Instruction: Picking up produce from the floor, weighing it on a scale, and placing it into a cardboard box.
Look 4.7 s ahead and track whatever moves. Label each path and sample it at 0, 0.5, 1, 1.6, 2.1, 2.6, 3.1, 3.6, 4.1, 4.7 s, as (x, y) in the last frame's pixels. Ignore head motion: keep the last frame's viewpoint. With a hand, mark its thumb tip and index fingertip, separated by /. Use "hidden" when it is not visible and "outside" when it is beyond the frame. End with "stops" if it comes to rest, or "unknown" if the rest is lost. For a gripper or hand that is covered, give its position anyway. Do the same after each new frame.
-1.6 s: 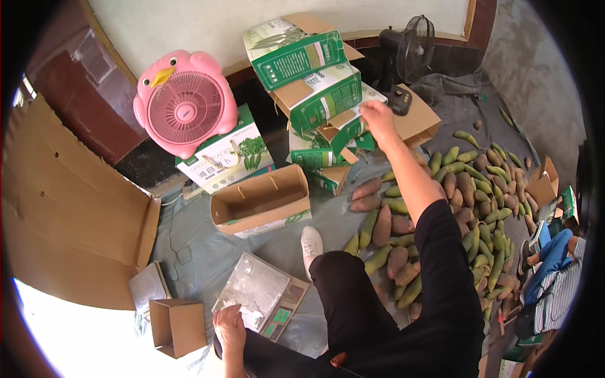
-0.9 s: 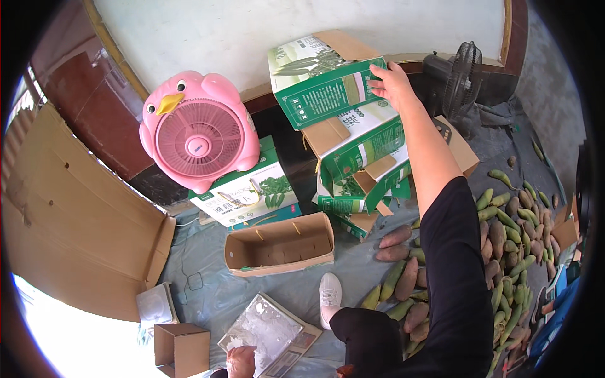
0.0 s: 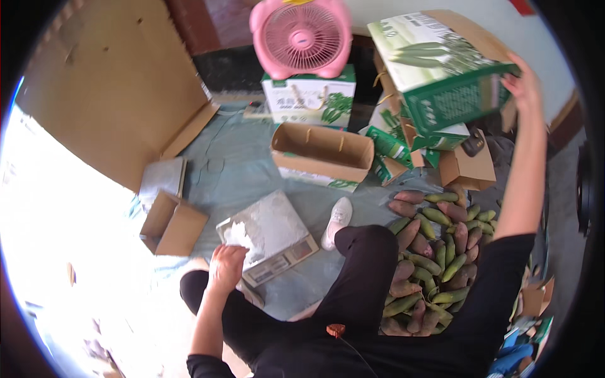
green and white printed cardboard box: (441, 71) (255, 168) (226, 226) (249, 218) (240, 232) (247, 219) (243, 218) (244, 218) (240, 218) (244, 223)
brown sweet potato: hidden hidden hidden hidden hidden hidden (429, 324) (434, 323) (439, 321) (374, 200)
left hand: (242, 257)/(247, 252) (235, 277)/(234, 262) (242, 287)/(235, 270) (234, 250)/(235, 247) (227, 266)/(229, 257) (235, 259)/(232, 252) (233, 256)/(228, 248) (237, 262)/(236, 255) (236, 259)/(240, 252) (239, 263)/(244, 258)
right hand: (511, 56)/(508, 51) (397, 49)/(385, 32) (297, 212)/(301, 205) (328, 210)/(325, 207) (311, 210)/(304, 205) (405, 246)/(406, 240) (379, 322)/(377, 319) (432, 314)/(442, 312) (431, 310)/(443, 304) (385, 206)/(394, 172)

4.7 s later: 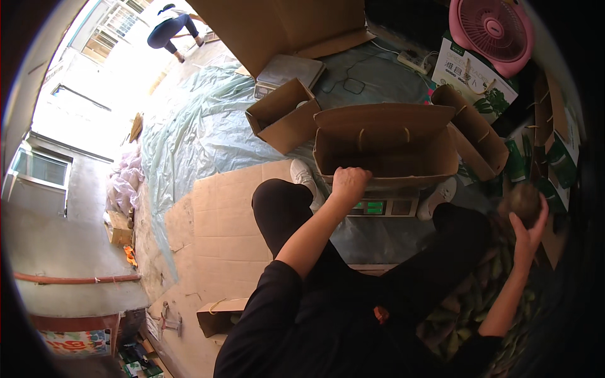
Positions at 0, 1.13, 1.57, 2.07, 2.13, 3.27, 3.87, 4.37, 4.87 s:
green and white printed cardboard box: (386, 146) (378, 138) (384, 146) (384, 146) (384, 146) (384, 146) (385, 140) (383, 143) (375, 138)
slender reddish sweet potato: (443, 336) (443, 336) (443, 336) (441, 334) (442, 329) (466, 152) hidden hidden hidden
left hand: (357, 182)/(364, 180) (355, 180)/(356, 174) (305, 150)/(304, 138) (273, 181)/(274, 180) (278, 186)/(280, 185) (235, 194)/(240, 191) (363, 181)/(362, 171) (359, 176)/(354, 170) (354, 172)/(350, 164)
right hand: (518, 214)/(537, 192) (372, 151)/(369, 132) (493, 276)/(498, 272) (432, 337)/(439, 343) (430, 336)/(438, 341) (468, 176)/(476, 146) (400, 163)/(408, 153) (492, 199)/(496, 187) (455, 335)/(458, 332)

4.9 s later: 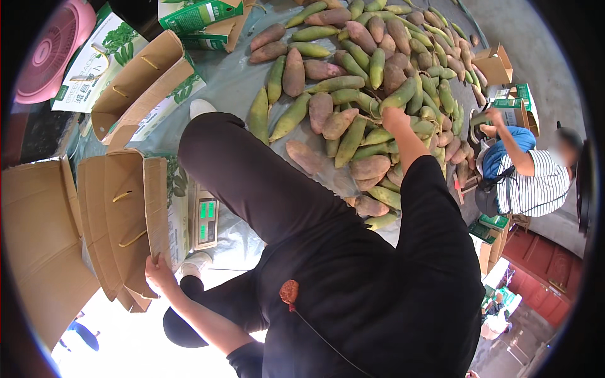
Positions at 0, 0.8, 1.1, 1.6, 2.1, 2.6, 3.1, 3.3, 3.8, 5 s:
tapered green radish: (408, 122) (383, 109) (359, 90) (54, 307) (139, 252) hidden hidden hidden hidden hidden
long green radish: (351, 141) (351, 141) (351, 141) (351, 141) (351, 141) (351, 141) (351, 141) (349, 141) (344, 147) (115, 212)
left hand: (161, 256)/(155, 255) (166, 255)/(162, 254) (167, 255)/(165, 254) (169, 252)/(165, 253) (165, 252)/(163, 254) (163, 253)/(159, 255) (161, 255)/(159, 257) (161, 256)/(159, 257) (168, 257)/(163, 257) (169, 252)/(168, 256)
right hand: (387, 119)/(384, 113) (391, 92)/(392, 92) (383, 54)/(379, 54) (59, 102)/(65, 112) (123, 225)/(122, 215) (260, 72)/(260, 65) (367, 122)/(372, 115) (361, 123)/(372, 113) (354, 122)/(360, 115) (105, 187)/(107, 161)

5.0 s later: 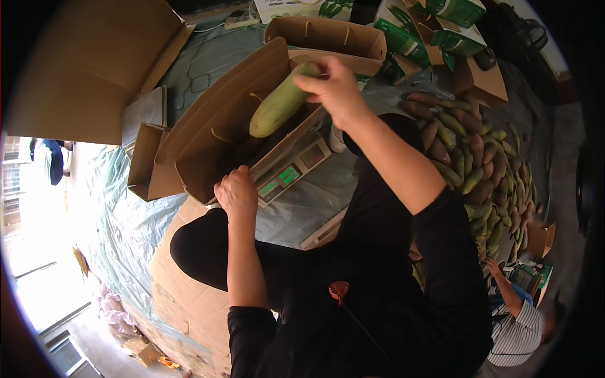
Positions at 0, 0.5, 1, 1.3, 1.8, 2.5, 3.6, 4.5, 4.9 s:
long green radish: (283, 101) (284, 122) stops
tapered tan sweet potato: (427, 198) (427, 198) (427, 198) (418, 196) (418, 201) (423, 83) hidden hidden (237, 165)
left hand: (251, 176)/(246, 178) (244, 173)/(238, 172) (240, 173)/(228, 168) (237, 173)/(228, 168) (246, 177)/(240, 174) (253, 176)/(251, 174) (245, 178)/(240, 175) (235, 181)/(229, 180) (248, 180)/(245, 178)
right hand: (298, 77)/(309, 64) (360, 77)/(362, 64) (430, 205)/(432, 202) (421, 210)/(424, 211) (424, 194)/(424, 200) (427, 111)/(432, 75) (324, 88)/(319, 67) (414, 177)/(421, 179) (418, 178)/(429, 184)

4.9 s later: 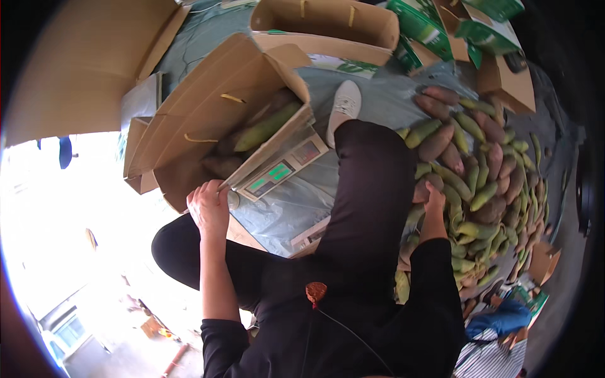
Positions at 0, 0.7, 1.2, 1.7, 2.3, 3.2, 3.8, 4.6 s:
plump reddish sweet potato: (426, 188) (410, 67) (212, 152) (222, 146) stops
green radish with root tail: hidden hidden hidden hidden (466, 282) (466, 282) (473, 260) (283, 136)
left hand: (226, 187)/(223, 184) (233, 185)/(229, 183) (233, 180)/(230, 180) (225, 178)/(216, 172) (216, 177)/(207, 171) (215, 177)/(208, 172) (218, 182)/(215, 172) (241, 218)/(219, 186)
right hand: (428, 183)/(440, 189) (402, 103)/(422, 43) (217, 160)/(195, 141) (401, 123)/(404, 95) (457, 266)/(460, 267) (444, 270)/(447, 275) (453, 255)/(466, 257) (330, 123)/(363, 48)

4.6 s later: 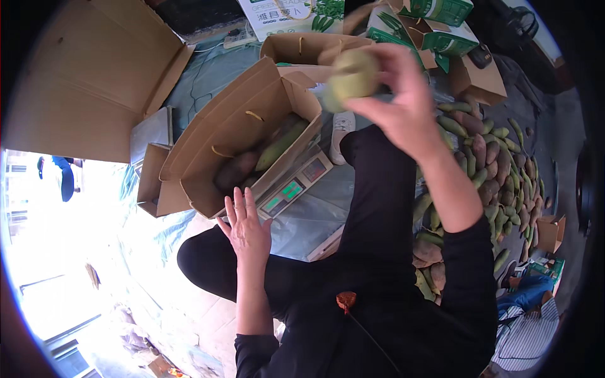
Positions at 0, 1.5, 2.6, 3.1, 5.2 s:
green radish with root tail: (351, 78) hidden hidden (282, 145) hidden
broad brown sweet potato: (426, 251) hidden (423, 249) (430, 201) hidden
left hand: (265, 222)/(246, 191) (259, 218)/(239, 189) (258, 220)/(240, 190) (270, 218)/(255, 193) (226, 215)/(218, 198)
right hand: (352, 101)/(366, 56) (409, 230)/(411, 228) (425, 250)/(426, 239) (429, 215)/(444, 195) (404, 243)/(407, 237)

